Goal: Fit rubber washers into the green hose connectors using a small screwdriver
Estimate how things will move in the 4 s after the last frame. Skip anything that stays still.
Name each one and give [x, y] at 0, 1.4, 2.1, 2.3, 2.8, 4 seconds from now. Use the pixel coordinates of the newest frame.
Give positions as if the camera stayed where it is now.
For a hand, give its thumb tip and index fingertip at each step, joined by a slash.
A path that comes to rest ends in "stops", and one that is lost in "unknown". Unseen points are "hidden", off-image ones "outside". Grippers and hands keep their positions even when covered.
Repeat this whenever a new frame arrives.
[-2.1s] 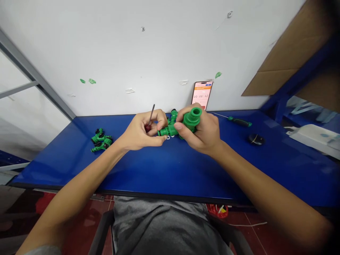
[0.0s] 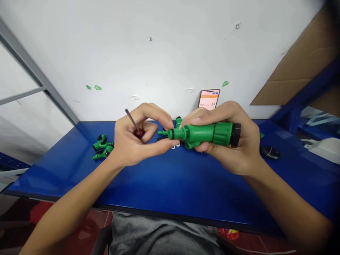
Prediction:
small red-handled screwdriver: [135, 126] [134, 131] [131, 131] [130, 131] [131, 130] [128, 127]
green Y-shaped hose connector: [202, 135] [211, 149] [206, 143] [206, 141] [207, 133] [209, 127]
black threaded adapter ring: [236, 135] [245, 173] [242, 134] [235, 127] [210, 115] [208, 146]
black rubber O-ring: [173, 134] [176, 139] [175, 134] [174, 134] [171, 128] [170, 125]
left hand: [179, 146]/[168, 130] [178, 150]/[174, 133] [178, 144]/[173, 127] [177, 144]/[172, 127] [175, 136]/[170, 124] [177, 138]/[169, 120]
right hand: [191, 149]/[194, 127] [197, 144]/[199, 139] [197, 153]/[195, 135] [203, 141]/[193, 137] [214, 110]/[189, 133] [206, 127]/[196, 126]

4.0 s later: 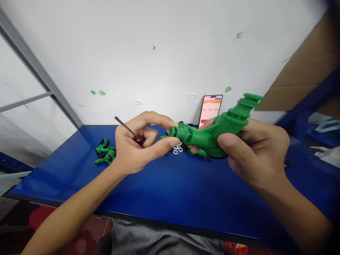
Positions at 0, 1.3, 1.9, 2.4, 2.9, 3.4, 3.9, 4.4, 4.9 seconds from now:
small red-handled screwdriver: [133, 134] [136, 124] [137, 126] [140, 127] [141, 133] [148, 132] [169, 124] [177, 129] [178, 132]
green Y-shaped hose connector: [215, 136] [180, 131] [182, 154] [192, 140] [205, 133] [199, 142] [212, 124] [213, 124] [216, 125]
black rubber O-ring: [175, 132] hidden hidden hidden [180, 137] [177, 144] [189, 123] hidden hidden
left hand: [183, 147]/[174, 128] [175, 132]/[173, 122] [173, 137]/[173, 130] [175, 134]/[176, 125] [183, 145]/[181, 134] [187, 152]/[173, 140] [169, 130]/[172, 129] [167, 137]/[185, 133] [165, 140]/[182, 135]
right hand: [212, 136]/[201, 134] [178, 146]/[176, 132] [178, 160]/[171, 160] [189, 141]/[181, 130] [213, 131]/[194, 120] [198, 143]/[184, 130] [215, 124]/[199, 113] [212, 125]/[196, 117] [207, 127]/[193, 122]

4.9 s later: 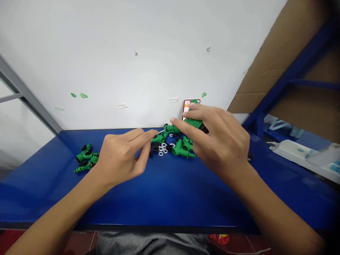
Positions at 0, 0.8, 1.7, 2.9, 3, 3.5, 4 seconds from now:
small red-handled screwdriver: [158, 133] [142, 130] [126, 142] [130, 146] [130, 144] [142, 138] hidden
green Y-shaped hose connector: [190, 125] [187, 129] [176, 141] [179, 140] [179, 137] stops
black rubber O-ring: hidden [167, 130] [159, 140] [161, 138] hidden hidden hidden
left hand: [147, 141]/[162, 136] [151, 133]/[152, 133] [165, 145]/[161, 138] [165, 144]/[160, 133] [164, 143]/[158, 134] [160, 142]/[159, 141] [156, 136]/[160, 139]
right hand: [184, 128]/[171, 123] [191, 126]/[174, 118] [182, 137]/[162, 128] [184, 136]/[167, 124] [187, 133]/[169, 124] [185, 133]/[168, 126] [187, 133]/[169, 123]

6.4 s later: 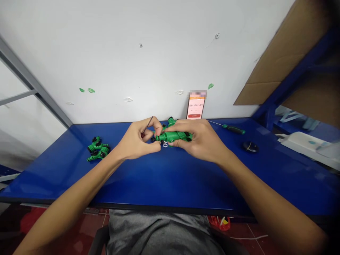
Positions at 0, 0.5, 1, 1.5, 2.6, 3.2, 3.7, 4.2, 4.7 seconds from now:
small red-handled screwdriver: [146, 130] [147, 127] [141, 120] hidden hidden hidden hidden [140, 123] [146, 126]
green Y-shaped hose connector: [173, 137] [170, 140] [186, 125] [171, 130] [169, 138] [173, 133] [170, 135] [166, 137] [167, 143]
black threaded adapter ring: hidden hidden hidden hidden [160, 133] [164, 134] [160, 134] [153, 125] [162, 130]
left hand: [157, 145]/[155, 138] [153, 138]/[152, 141] [148, 129]/[144, 135] [161, 131]/[160, 129] [162, 135]/[157, 136] [162, 139]/[157, 135] [162, 138]/[156, 134] [154, 120]/[151, 131] [162, 136]/[160, 127]
right hand: [169, 141]/[163, 138] [168, 142]/[160, 139] [181, 127]/[174, 123] [172, 132]/[165, 125] [162, 140]/[161, 138] [164, 139]/[163, 132] [162, 137]/[161, 132] [163, 139]/[162, 135] [162, 146]/[161, 135]

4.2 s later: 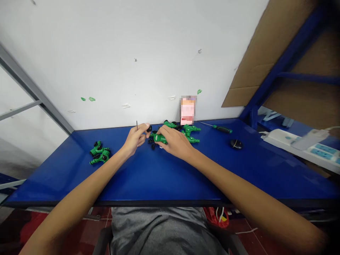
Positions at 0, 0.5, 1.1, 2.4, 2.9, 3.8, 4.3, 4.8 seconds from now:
small red-handled screwdriver: [137, 127] [143, 129] [148, 139] [153, 135] stops
green Y-shaped hose connector: [161, 139] [163, 144] [165, 147] stops
black threaded adapter ring: [149, 129] [158, 133] [158, 132] [158, 134] stops
left hand: [150, 124]/[147, 134] [157, 138]/[156, 130] [160, 137]/[155, 130] [152, 136]/[151, 143] [151, 136]/[149, 144] [152, 136]/[151, 145] stops
right hand: [159, 141]/[158, 137] [158, 147]/[157, 137] [159, 134]/[154, 129] [159, 134]/[154, 127] [159, 132]/[153, 126] [157, 131]/[152, 130] [160, 132]/[154, 132] [157, 132]/[152, 132]

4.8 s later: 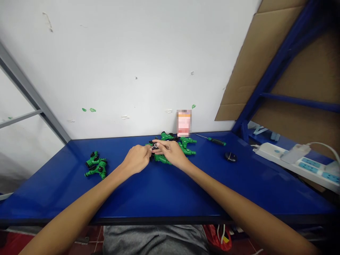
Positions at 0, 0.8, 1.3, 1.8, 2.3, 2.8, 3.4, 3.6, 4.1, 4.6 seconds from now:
small red-handled screwdriver: [151, 148] [154, 148] [152, 148] [149, 142] [146, 143] [144, 142] [141, 139] [143, 140] [146, 142] [145, 146]
green Y-shaped hose connector: [161, 159] [161, 159] [161, 159] [161, 159] [161, 159] [161, 159] [161, 159] [162, 156] [161, 154] [161, 147]
left hand: [149, 150]/[149, 157] [154, 150]/[152, 159] [155, 148]/[152, 158] [152, 141]/[152, 148] [149, 142]/[146, 151] [146, 140]/[140, 151] [139, 140]/[141, 144] [139, 144]/[143, 146] [138, 146]/[143, 147] [153, 149]/[153, 144]
right hand: [154, 143]/[150, 143] [157, 143]/[152, 143] [157, 142]/[152, 141] [162, 144]/[156, 141] [163, 145]/[159, 143] [161, 147]/[158, 144] [166, 146]/[157, 148] [162, 159]/[156, 154] [159, 158]/[155, 151] [158, 151]/[156, 143]

